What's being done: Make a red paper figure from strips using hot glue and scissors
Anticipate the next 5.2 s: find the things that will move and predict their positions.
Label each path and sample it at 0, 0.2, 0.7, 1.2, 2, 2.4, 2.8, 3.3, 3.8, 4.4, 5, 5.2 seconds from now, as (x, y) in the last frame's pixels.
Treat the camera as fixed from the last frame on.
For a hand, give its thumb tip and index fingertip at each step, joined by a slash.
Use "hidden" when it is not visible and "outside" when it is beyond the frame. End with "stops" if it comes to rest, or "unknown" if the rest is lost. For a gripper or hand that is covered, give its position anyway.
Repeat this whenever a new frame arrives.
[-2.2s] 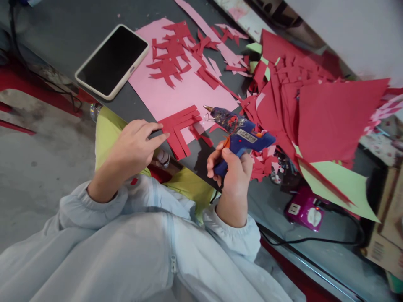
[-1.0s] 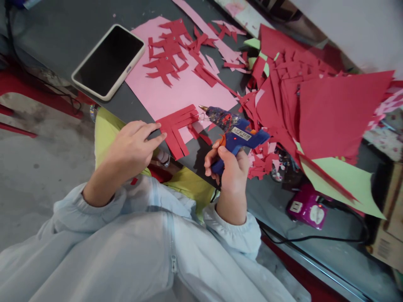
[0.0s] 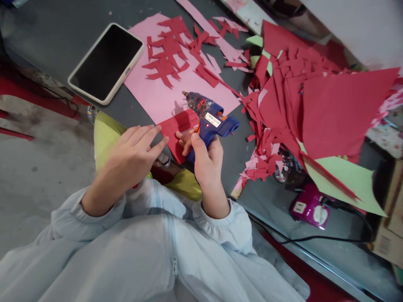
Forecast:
blue hot glue gun: (208, 118) (208, 118) (208, 118) (208, 118) (216, 121) (221, 122) (227, 124) (229, 126) (239, 128) (258, 133) (254, 133) (253, 133)
left hand: (155, 151)/(168, 144) (155, 150)/(166, 144) (156, 149)/(167, 144) (153, 149)/(164, 144) (155, 148)/(166, 139) (155, 149)/(167, 136) (156, 155)/(173, 145) (161, 149)/(171, 139) (165, 147)/(177, 133) (168, 148)/(182, 131) (164, 150)/(179, 128) (157, 147)/(166, 123)
right hand: (193, 133)/(191, 139) (194, 133)/(191, 139) (193, 133)/(189, 140) (192, 135)/(187, 143) (200, 134)/(194, 138) (203, 134)/(199, 137) (207, 136)/(202, 138) (209, 137)/(203, 137) (217, 140)/(210, 142) (234, 142)/(227, 143) (232, 143)/(224, 143) (232, 143)/(223, 143)

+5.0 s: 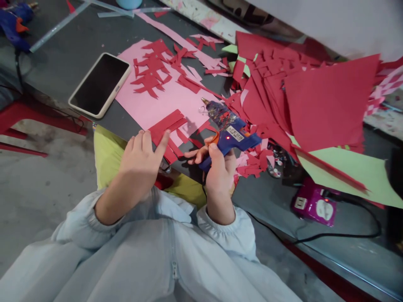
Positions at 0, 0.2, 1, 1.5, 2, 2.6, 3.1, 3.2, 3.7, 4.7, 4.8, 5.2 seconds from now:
blue hot glue gun: (230, 132) (230, 131) (207, 133) (206, 134) (206, 134) (209, 132) (180, 117) (181, 116) (180, 119) (216, 124) (215, 126) (212, 128)
L-shaped red paper strip figure: (167, 131) (167, 131) (167, 131) (167, 131) (167, 131) (167, 131) (160, 137) (160, 137) (159, 138) (166, 135) stops
left hand: (154, 154)/(166, 133) (148, 153)/(155, 130) (152, 153)/(162, 140) (148, 154)/(163, 145) (147, 161)/(162, 157) (168, 166)/(167, 166) (158, 166)/(161, 171) (159, 167)/(160, 171) (164, 170)/(163, 174) (154, 154)/(161, 150) (154, 153)/(161, 147) (154, 152)/(161, 146)
right hand: (211, 142)/(206, 144) (211, 142)/(207, 144) (191, 148)/(186, 152) (191, 148)/(186, 154) (192, 147)/(186, 151) (193, 145)/(186, 147) (167, 131)/(165, 134) (167, 132)/(166, 135) (167, 133)/(164, 137) (200, 138)/(201, 142) (199, 140)/(200, 143) (198, 141)/(197, 145)

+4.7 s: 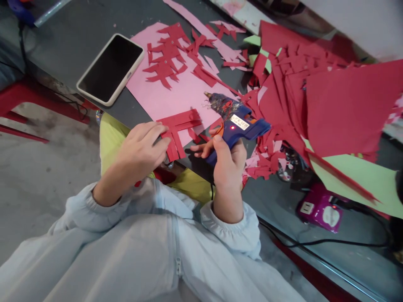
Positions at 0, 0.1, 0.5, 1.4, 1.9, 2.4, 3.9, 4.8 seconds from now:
blue hot glue gun: (234, 120) (233, 122) (229, 124) (227, 125) (227, 125) (227, 125) (228, 124) (211, 105)
left hand: (163, 147)/(170, 143) (163, 146)/(170, 141) (163, 145)/(170, 140) (163, 145)/(167, 141) (164, 145)/(169, 137) (164, 146)/(168, 140) (164, 145)/(174, 134) (167, 154)/(174, 149)
right hand: (215, 134)/(214, 138) (214, 136)/(213, 139) (212, 137)/(210, 141) (210, 138)/(205, 141) (210, 138)/(206, 143) (211, 139)/(207, 141) (211, 138)/(207, 140) (197, 121)/(191, 125)

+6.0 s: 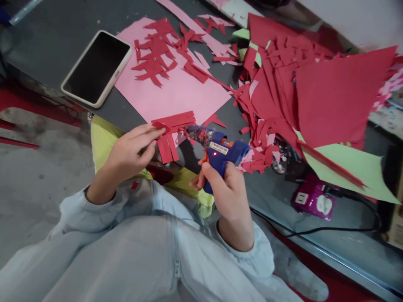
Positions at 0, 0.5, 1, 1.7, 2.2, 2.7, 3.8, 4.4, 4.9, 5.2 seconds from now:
blue hot glue gun: (215, 148) (198, 149) (198, 148) (199, 150) (197, 148) (199, 148) (210, 103) (201, 104) stops
left hand: (152, 142)/(165, 131) (151, 136)/(162, 125) (152, 137)/(162, 126) (152, 137)/(161, 125) (152, 138)/(161, 125) (153, 137)/(161, 125) (161, 157)/(172, 148) (162, 157)/(172, 148) stops
right hand: (202, 162)/(199, 168) (188, 165)/(187, 173) (187, 165)/(191, 181) (188, 167)/(191, 177) (188, 164)/(190, 174) (188, 165)/(192, 177) (195, 121)/(190, 124) (187, 120)/(185, 122) stops

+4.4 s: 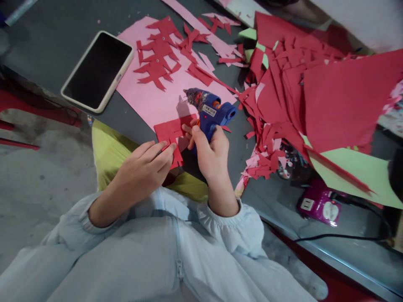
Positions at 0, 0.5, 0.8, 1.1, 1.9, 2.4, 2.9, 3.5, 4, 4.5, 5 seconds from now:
blue hot glue gun: (207, 109) (207, 109) (206, 109) (206, 109) (206, 109) (219, 109) (234, 114) (231, 125) (233, 128) (238, 131) (244, 134)
left hand: (166, 163)/(176, 154) (168, 163)/(176, 155) (169, 164)/(175, 156) (169, 164)/(174, 155) (163, 161)/(178, 153) (157, 159)/(175, 139) (157, 154)/(175, 144) (161, 149)/(173, 137) (136, 148)/(153, 145) (159, 160)/(151, 176) (152, 152)/(149, 161)
right hand: (192, 126)/(189, 127) (192, 126)/(189, 126) (192, 126)/(189, 126) (192, 126)/(190, 127) (193, 126)/(190, 130) (202, 126)/(198, 128) (211, 128)/(206, 136) (213, 140)/(206, 154) (217, 142)/(208, 157) (220, 144)/(208, 163) (223, 147)/(210, 165)

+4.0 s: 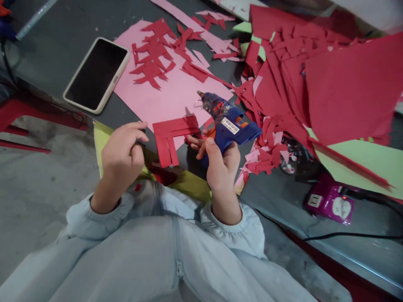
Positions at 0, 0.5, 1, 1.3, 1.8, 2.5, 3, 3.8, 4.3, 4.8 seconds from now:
blue hot glue gun: (226, 122) (231, 126) (237, 129) (236, 130) (233, 129) (230, 129) (230, 130) (226, 129) stops
L-shaped red paper strip figure: (171, 133) (171, 133) (172, 133) (165, 124) (169, 123) stops
left hand: (133, 146)/(149, 143) (157, 158)/(149, 173) (149, 150)/(146, 159) (139, 134)/(137, 136) (165, 140)/(166, 119) (170, 144)/(171, 123) (171, 146)/(171, 123) (180, 145)/(178, 122) (178, 151)/(178, 123) (170, 155)/(171, 127)
right hand: (210, 138)/(203, 153) (213, 139)/(204, 160) (217, 142)/(206, 161) (217, 142)/(206, 163) (214, 142)/(204, 161) (210, 142)/(202, 160) (210, 142)/(203, 160) (208, 142)/(197, 149) (208, 142)/(197, 152) (207, 142)/(196, 148)

